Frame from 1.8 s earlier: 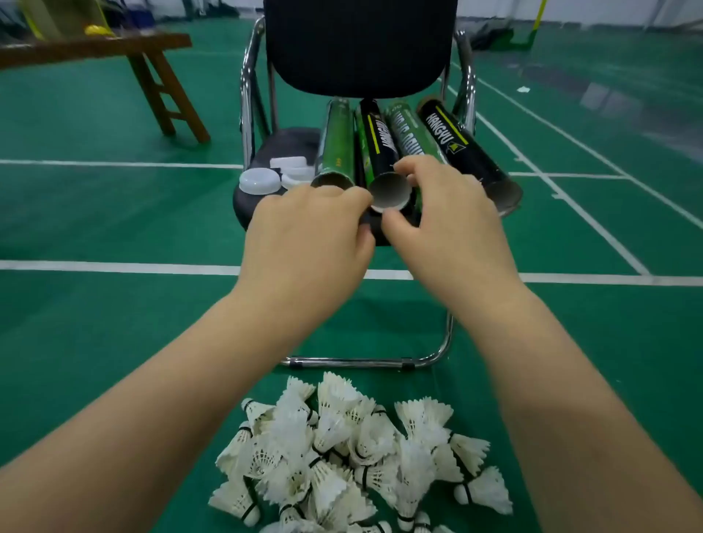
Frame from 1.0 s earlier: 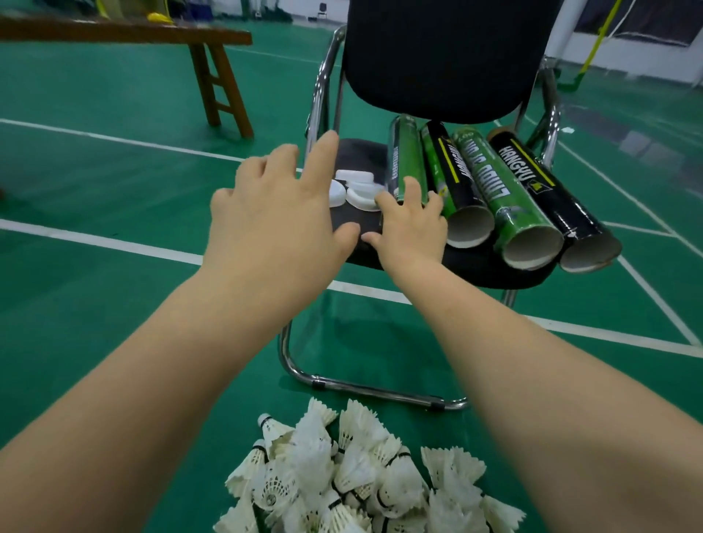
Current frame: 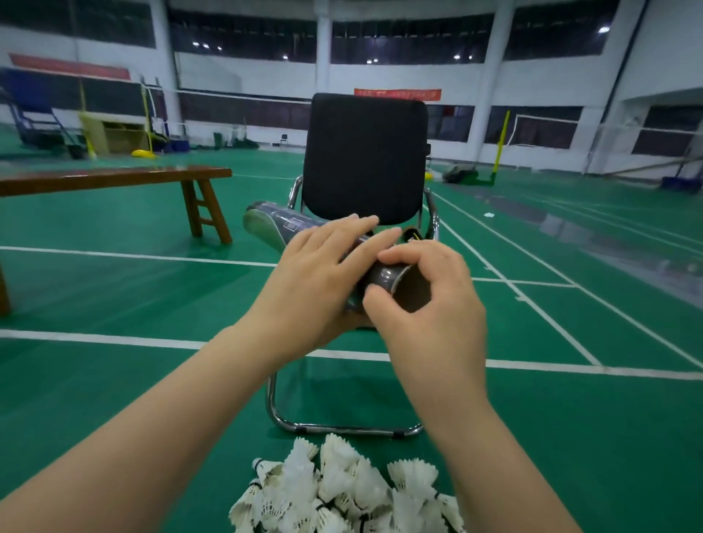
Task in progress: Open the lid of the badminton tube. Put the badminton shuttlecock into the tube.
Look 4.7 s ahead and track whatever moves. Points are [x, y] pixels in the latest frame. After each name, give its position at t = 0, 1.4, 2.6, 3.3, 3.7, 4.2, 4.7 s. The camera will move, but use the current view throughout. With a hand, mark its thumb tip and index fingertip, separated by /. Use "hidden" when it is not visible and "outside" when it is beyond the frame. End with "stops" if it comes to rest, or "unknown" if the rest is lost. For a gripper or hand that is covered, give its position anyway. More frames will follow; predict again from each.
green shuttlecock tube: [319, 247] [241, 443] [290, 453] [234, 476] [241, 508] [235, 511] [241, 502]
left hand: [386, 302]/[390, 224] [312, 462]/[315, 414] [295, 480]/[295, 432] [300, 498]/[309, 454] [307, 489]/[300, 445] [299, 490]/[293, 448] [304, 482]/[298, 441]
right hand: [369, 291]/[374, 261] [336, 411]/[329, 411] [363, 421]/[357, 429] [294, 501]/[283, 498] [357, 429]/[349, 438] [347, 465]/[343, 464] [361, 425]/[352, 426]

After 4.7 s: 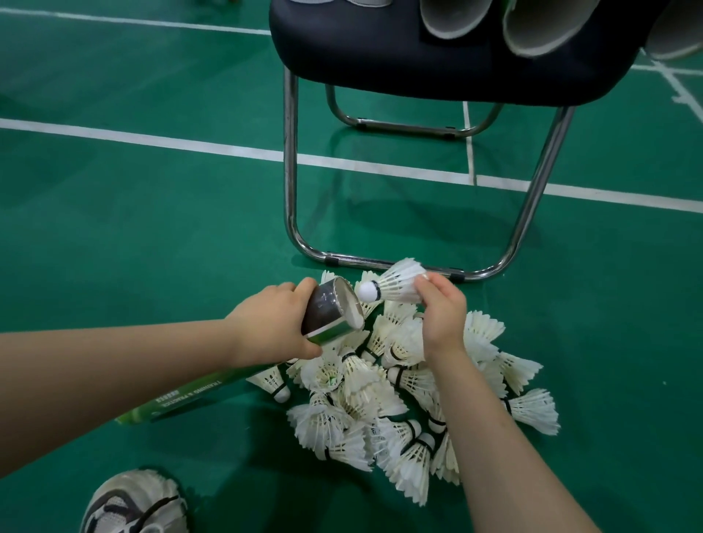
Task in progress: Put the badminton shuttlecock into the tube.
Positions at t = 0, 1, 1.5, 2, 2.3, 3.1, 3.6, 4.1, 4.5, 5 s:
green shuttlecock tube: [236, 365] [258, 377] [244, 383] [242, 382] [239, 388] [189, 385] [182, 389] [185, 395] [185, 391] [194, 387]
white shuttlecock: hidden [411, 336] [423, 319] [372, 314] [355, 328] hidden hidden hidden hidden hidden
white shuttlecock: hidden hidden hidden hidden hidden hidden hidden hidden [347, 302] [332, 338]
left hand: [327, 344]/[319, 289] [343, 354]/[332, 303] [332, 359]/[320, 309] [333, 359]/[320, 311] [332, 365]/[322, 311] [287, 352]/[269, 306] [282, 354]/[264, 303] [285, 361]/[269, 308] [282, 355]/[265, 302] [287, 351]/[267, 304]
right hand: [416, 277]/[402, 279] [415, 333]/[418, 313] [432, 314]/[429, 333] [383, 302]/[375, 318] [357, 342]/[343, 348] [307, 392]/[314, 344] [320, 372]/[326, 331] [315, 381]/[317, 332] [362, 299]/[365, 267] [350, 337]/[345, 317]

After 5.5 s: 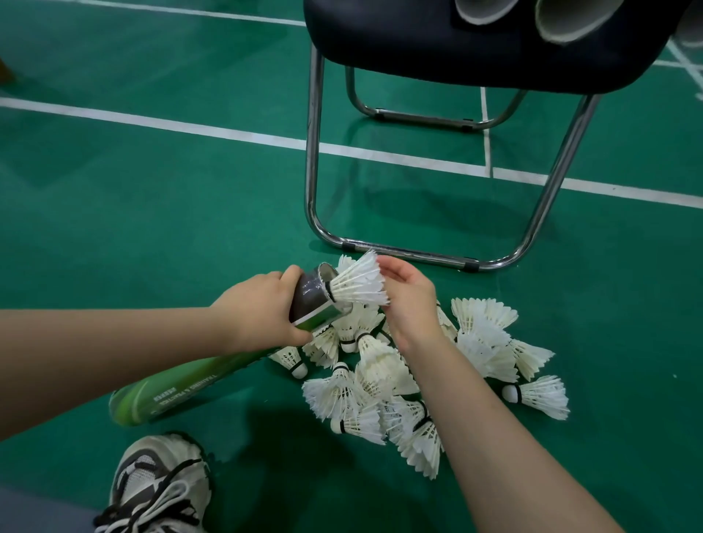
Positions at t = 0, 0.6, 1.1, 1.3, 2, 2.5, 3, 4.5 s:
green shuttlecock tube: [227, 358] [239, 353] [201, 365] [193, 368] [212, 363] [222, 356] [208, 362] [232, 363]
left hand: [317, 330]/[300, 284] [314, 336]/[308, 284] [285, 336]/[270, 293] [280, 338]/[264, 296] [300, 334]/[285, 293] [312, 329]/[296, 286] [293, 333]/[276, 290] [317, 339]/[300, 295]
right hand: [368, 281]/[371, 260] [335, 290]/[329, 295] [338, 303]/[342, 276] [339, 305]/[346, 295] [340, 277]/[326, 293] [328, 259]/[315, 286] [336, 333]/[363, 297] [331, 308]/[348, 249]

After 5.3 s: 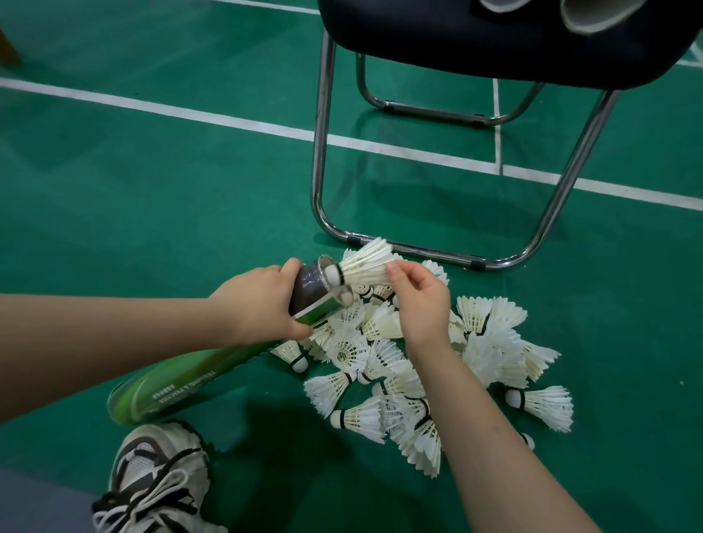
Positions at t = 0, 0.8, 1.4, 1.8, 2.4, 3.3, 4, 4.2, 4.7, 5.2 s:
green shuttlecock tube: [228, 351] [220, 352] [225, 357] [227, 354] [223, 345] [217, 361] [207, 361] [196, 365] [227, 389] [262, 368]
white shuttlecock: hidden hidden [382, 274] [340, 281] hidden hidden hidden hidden hidden hidden
white shuttlecock: hidden hidden hidden hidden [362, 359] [367, 364] [359, 303] [342, 307] hidden hidden
left hand: [317, 326]/[301, 279] [306, 323]/[288, 279] [314, 334]/[297, 288] [320, 333]/[303, 285] [313, 323]/[297, 279] [309, 342]/[294, 297] [309, 340]/[292, 292] [305, 346]/[287, 296] [330, 383]/[322, 330] [356, 358]/[343, 305]
right hand: [388, 264]/[382, 264] [373, 359]/[379, 358] [407, 258]/[396, 261] [340, 279]/[329, 284] [368, 293]/[367, 307] [391, 366]/[383, 382] [390, 299]/[381, 320] [363, 291]/[346, 319] [315, 362]/[309, 361] [411, 355]/[402, 342]

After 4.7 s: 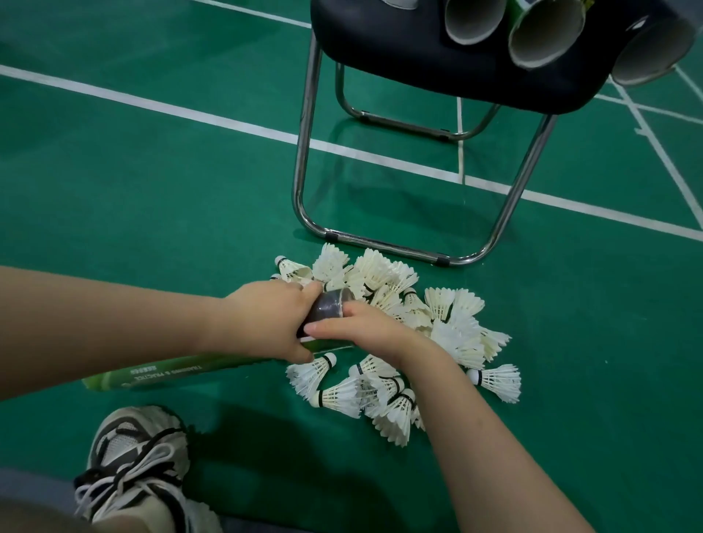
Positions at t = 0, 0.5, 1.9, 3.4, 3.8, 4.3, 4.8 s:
green shuttlecock tube: [220, 356] [251, 340] [254, 332] [311, 340] [303, 339] [303, 341] [317, 334]
left hand: [315, 352]/[308, 305] [338, 332]/[326, 286] [341, 321]/[327, 278] [397, 340]/[388, 295] [391, 335]/[378, 293] [392, 339]/[380, 295] [404, 322]/[380, 279]
right hand: [303, 330]/[298, 328] [384, 335]/[376, 325] [387, 282]/[380, 275] [475, 316]/[466, 320] [450, 284]/[443, 291] [409, 289]/[397, 319] [469, 295]/[460, 304]

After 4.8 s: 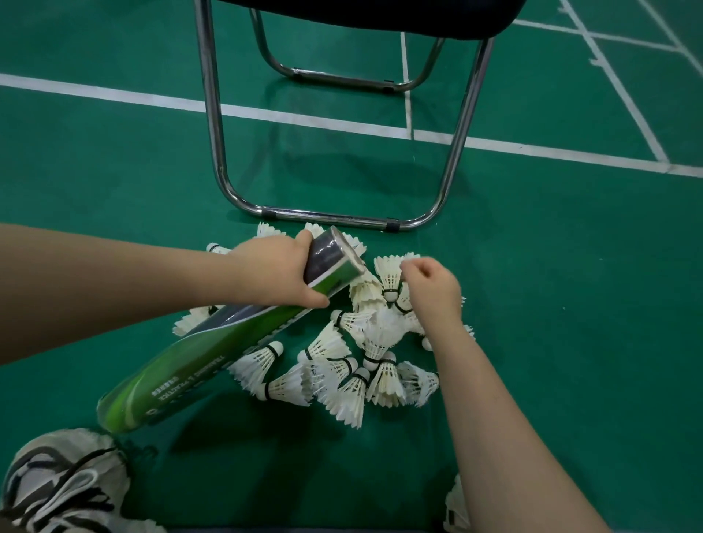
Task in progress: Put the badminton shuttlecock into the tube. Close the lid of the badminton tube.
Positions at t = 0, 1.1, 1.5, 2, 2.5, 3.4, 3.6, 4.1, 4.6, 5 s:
green shuttlecock tube: [233, 330] [215, 344] [203, 352] [213, 336] [233, 339] [221, 337] [221, 328] [210, 290] [179, 105] [184, 59]
white shuttlecock: [381, 337] [381, 337] [381, 337] [381, 337] [376, 344] [369, 240] [334, 242] hidden hidden hidden
left hand: [332, 302]/[303, 258] [320, 319]/[295, 273] [312, 335]/[295, 284] [309, 317]/[287, 265] [326, 322]/[306, 275] [318, 317]/[297, 268] [317, 304]/[293, 257] [310, 255]/[275, 210] [279, 14]/outside outside
right hand: [406, 261]/[398, 272] [333, 262]/[319, 283] [303, 335]/[296, 328] [387, 251]/[377, 258] [367, 339]/[373, 326] [384, 238]/[390, 254] [336, 243]/[330, 257] [268, 206]/[277, 226] outside outside

